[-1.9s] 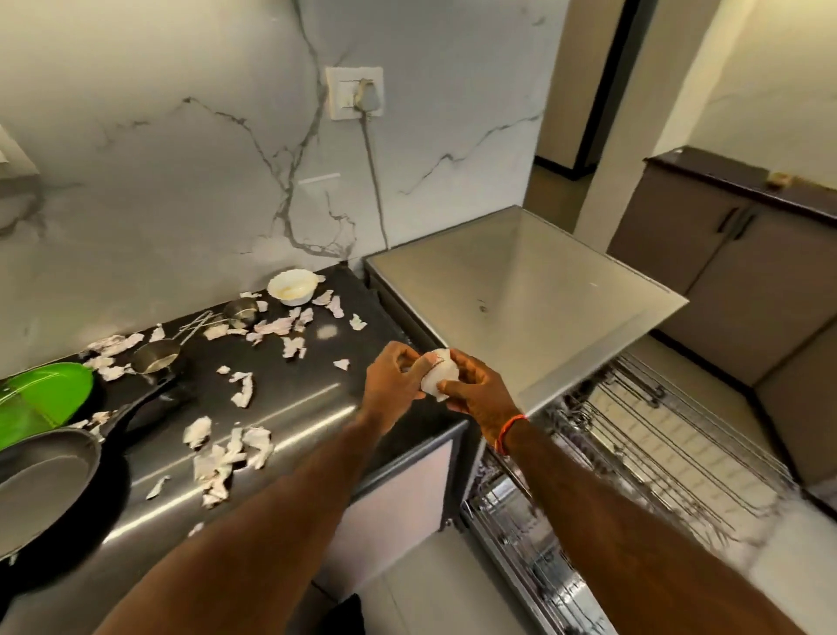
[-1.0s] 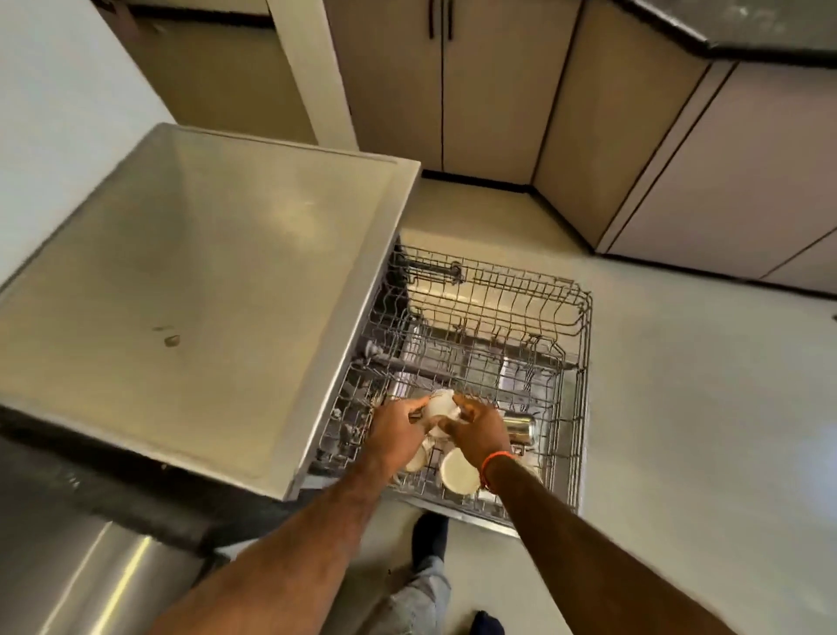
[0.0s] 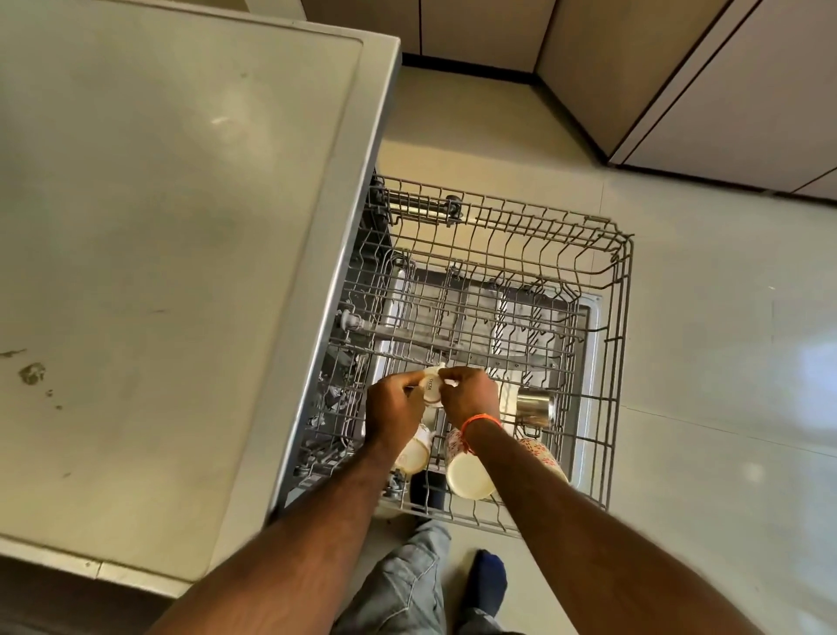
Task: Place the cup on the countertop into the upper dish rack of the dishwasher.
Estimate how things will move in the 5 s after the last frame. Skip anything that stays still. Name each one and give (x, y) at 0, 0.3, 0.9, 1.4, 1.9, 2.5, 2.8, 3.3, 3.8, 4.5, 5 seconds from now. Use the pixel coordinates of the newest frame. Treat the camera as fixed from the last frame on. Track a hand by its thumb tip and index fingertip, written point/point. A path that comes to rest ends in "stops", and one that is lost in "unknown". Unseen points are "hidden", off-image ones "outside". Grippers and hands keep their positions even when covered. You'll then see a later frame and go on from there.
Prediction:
larger steel measuring cup: outside outside outside outside outside outside outside outside outside (510, 328) (532, 282)
left hand: (419, 389)/(421, 374) (420, 395)/(421, 376) (439, 516)/(399, 445) outside outside outside outside outside outside (541, 388)/(493, 277) (544, 314)/(520, 247)
right hand: (444, 384)/(441, 373) (449, 393)/(450, 372) (450, 483)/(435, 429) outside outside outside outside outside (108, 632)/(81, 620) (572, 361)/(553, 319) (574, 301)/(560, 285)

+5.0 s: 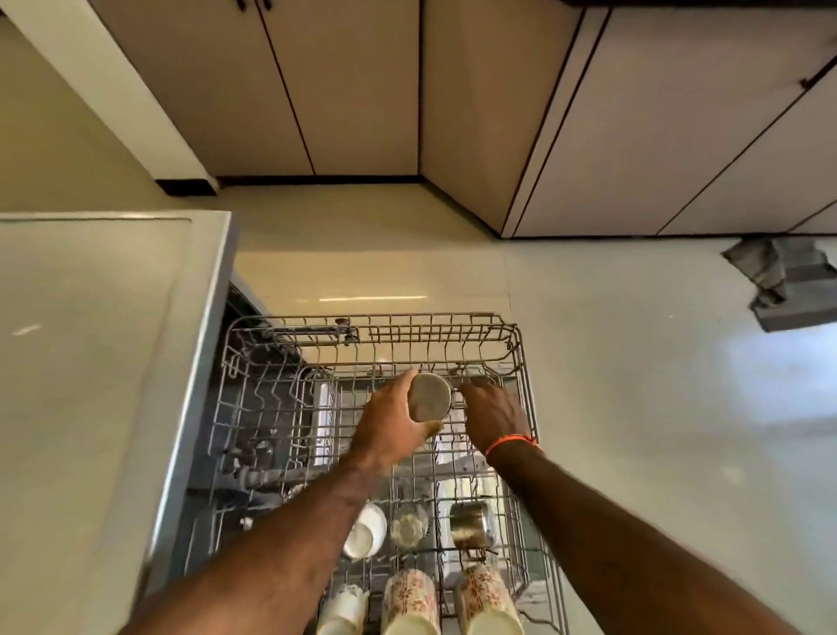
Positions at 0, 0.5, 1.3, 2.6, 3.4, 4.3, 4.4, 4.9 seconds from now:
larger steel measuring cup: (429, 397) (444, 407) stops
smaller steel measuring cup: hidden hidden hidden hidden hidden outside outside (325, 609)
left hand: (447, 429)/(410, 363) (449, 433)/(425, 379) outside unknown
right hand: (477, 404)/(461, 389) (478, 418)/(472, 399) outside unknown

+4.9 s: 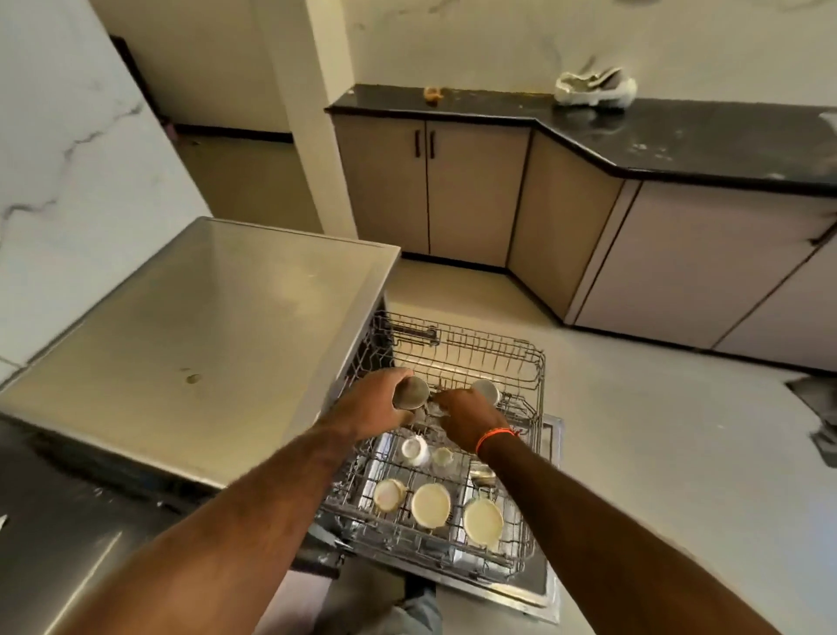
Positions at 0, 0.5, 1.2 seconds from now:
smaller steel measuring cup: (411, 393) (418, 356) (417, 364)
left hand: (418, 420)/(410, 367) (420, 374)/(414, 344) (416, 385)/(410, 360)
right hand: (441, 419)/(431, 401) (452, 375)/(441, 367) (448, 381)/(441, 373)

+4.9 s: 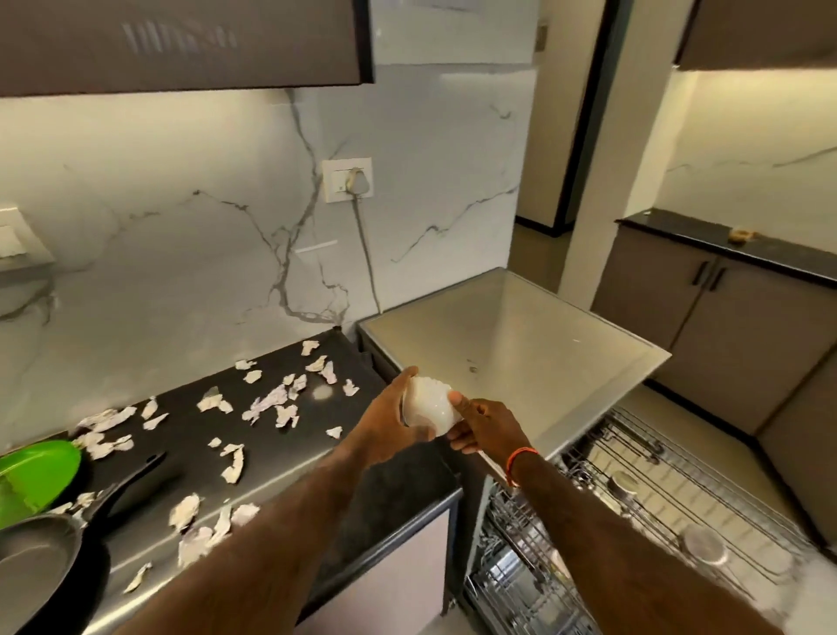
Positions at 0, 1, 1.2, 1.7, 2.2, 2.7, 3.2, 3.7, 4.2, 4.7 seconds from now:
white scalloped bowl: (429, 406) (651, 483) (675, 498) (695, 498) (664, 487) (663, 500) (666, 489) stops
left hand: (434, 437)/(416, 372) (640, 496)/(641, 442) (664, 520)/(666, 456) (685, 499)/(693, 455) (659, 476)/(669, 451) (660, 480)/(670, 467) (665, 477)/(669, 456) (659, 474)/(665, 452) (597, 540)/(587, 492) (597, 627)/(551, 558)
right hand: (453, 393)/(451, 419) (663, 509)/(686, 475) (693, 534)/(713, 495) (698, 514)/(730, 493) (671, 489)/(690, 480) (666, 494)/(684, 496) (673, 482)/(685, 484) (684, 493)/(685, 480) (670, 554)/(659, 514) outside/(681, 580)

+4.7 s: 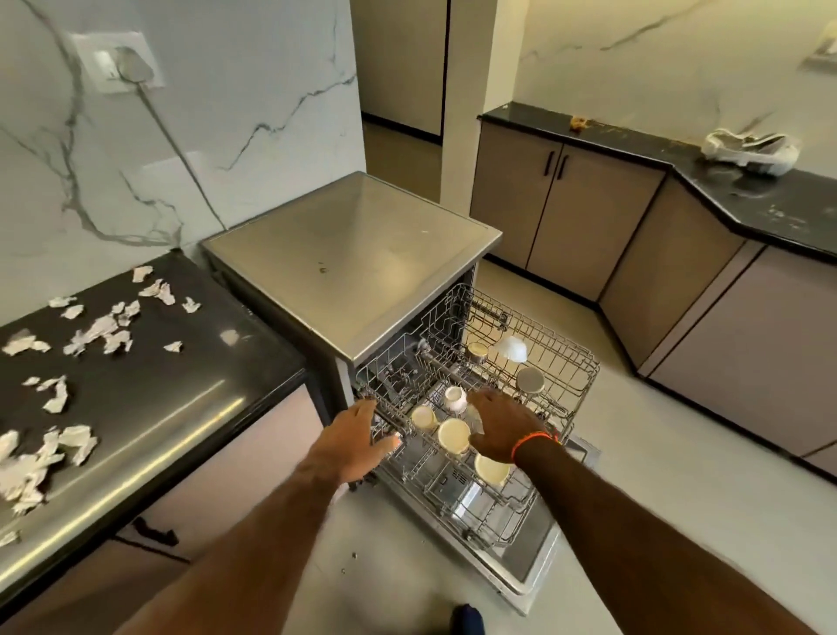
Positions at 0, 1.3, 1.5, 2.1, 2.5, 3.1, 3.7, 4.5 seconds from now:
upper wire dish rack: (477, 390) (477, 390) (477, 390) (477, 390) (478, 386) (425, 343) (404, 338) (403, 330)
left hand: (398, 437)/(373, 401) (562, 443)/(516, 415) (570, 440)/(525, 419) (583, 451)/(552, 432) (556, 453)/(546, 432) (470, 384)/(470, 363) (412, 349)/(411, 329) (466, 365)/(443, 354)
right hand: (471, 437)/(471, 394) (609, 408)/(577, 379) (613, 395)/(579, 372) (598, 406)/(568, 404) (584, 406)/(564, 413) (500, 350)/(482, 355) (443, 320)/(424, 319) (496, 342)/(471, 338)

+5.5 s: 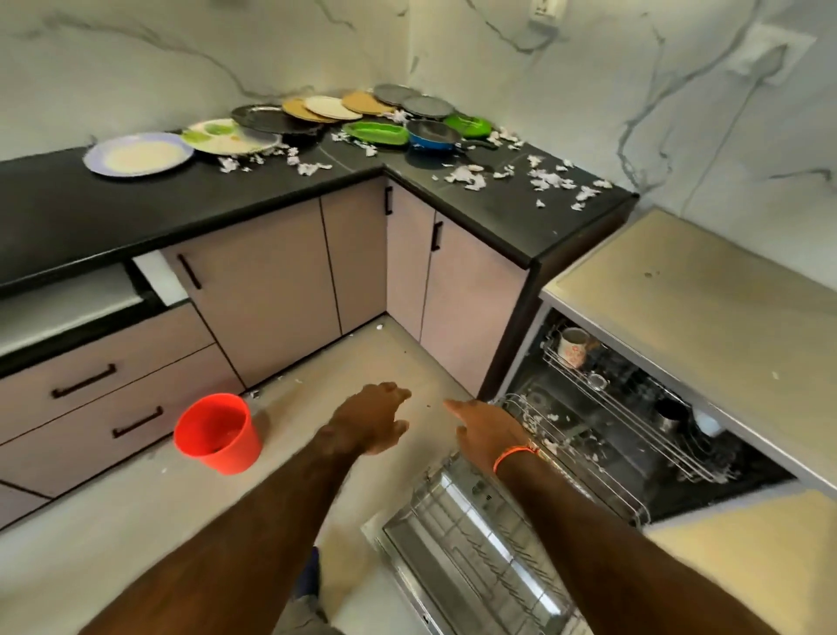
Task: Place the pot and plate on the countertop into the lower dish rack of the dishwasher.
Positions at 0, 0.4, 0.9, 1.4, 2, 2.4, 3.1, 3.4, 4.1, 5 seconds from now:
blue and black frying pan: (433, 136) (433, 136) (433, 136) (433, 136) (433, 136) (437, 136) (475, 144) (507, 146) (610, 183) (508, 365)
left hand: (409, 422)/(409, 388) (341, 374)/(342, 331) (347, 275)/(358, 259) (411, 187)/(415, 166) (433, 137)/(436, 125) (433, 133)/(435, 125) (473, 111)/(483, 108) (520, 118)/(535, 117) (625, 162)/(629, 177) (511, 338)/(512, 356)
right hand: (462, 426)/(446, 397) (375, 384)/(387, 358) (375, 280)/(382, 261) (429, 187)/(440, 174) (457, 144)/(463, 136) (447, 139)/(448, 143) (496, 146)/(497, 140) (532, 141)/(549, 129) (574, 233)/(601, 236) (498, 388)/(501, 407)

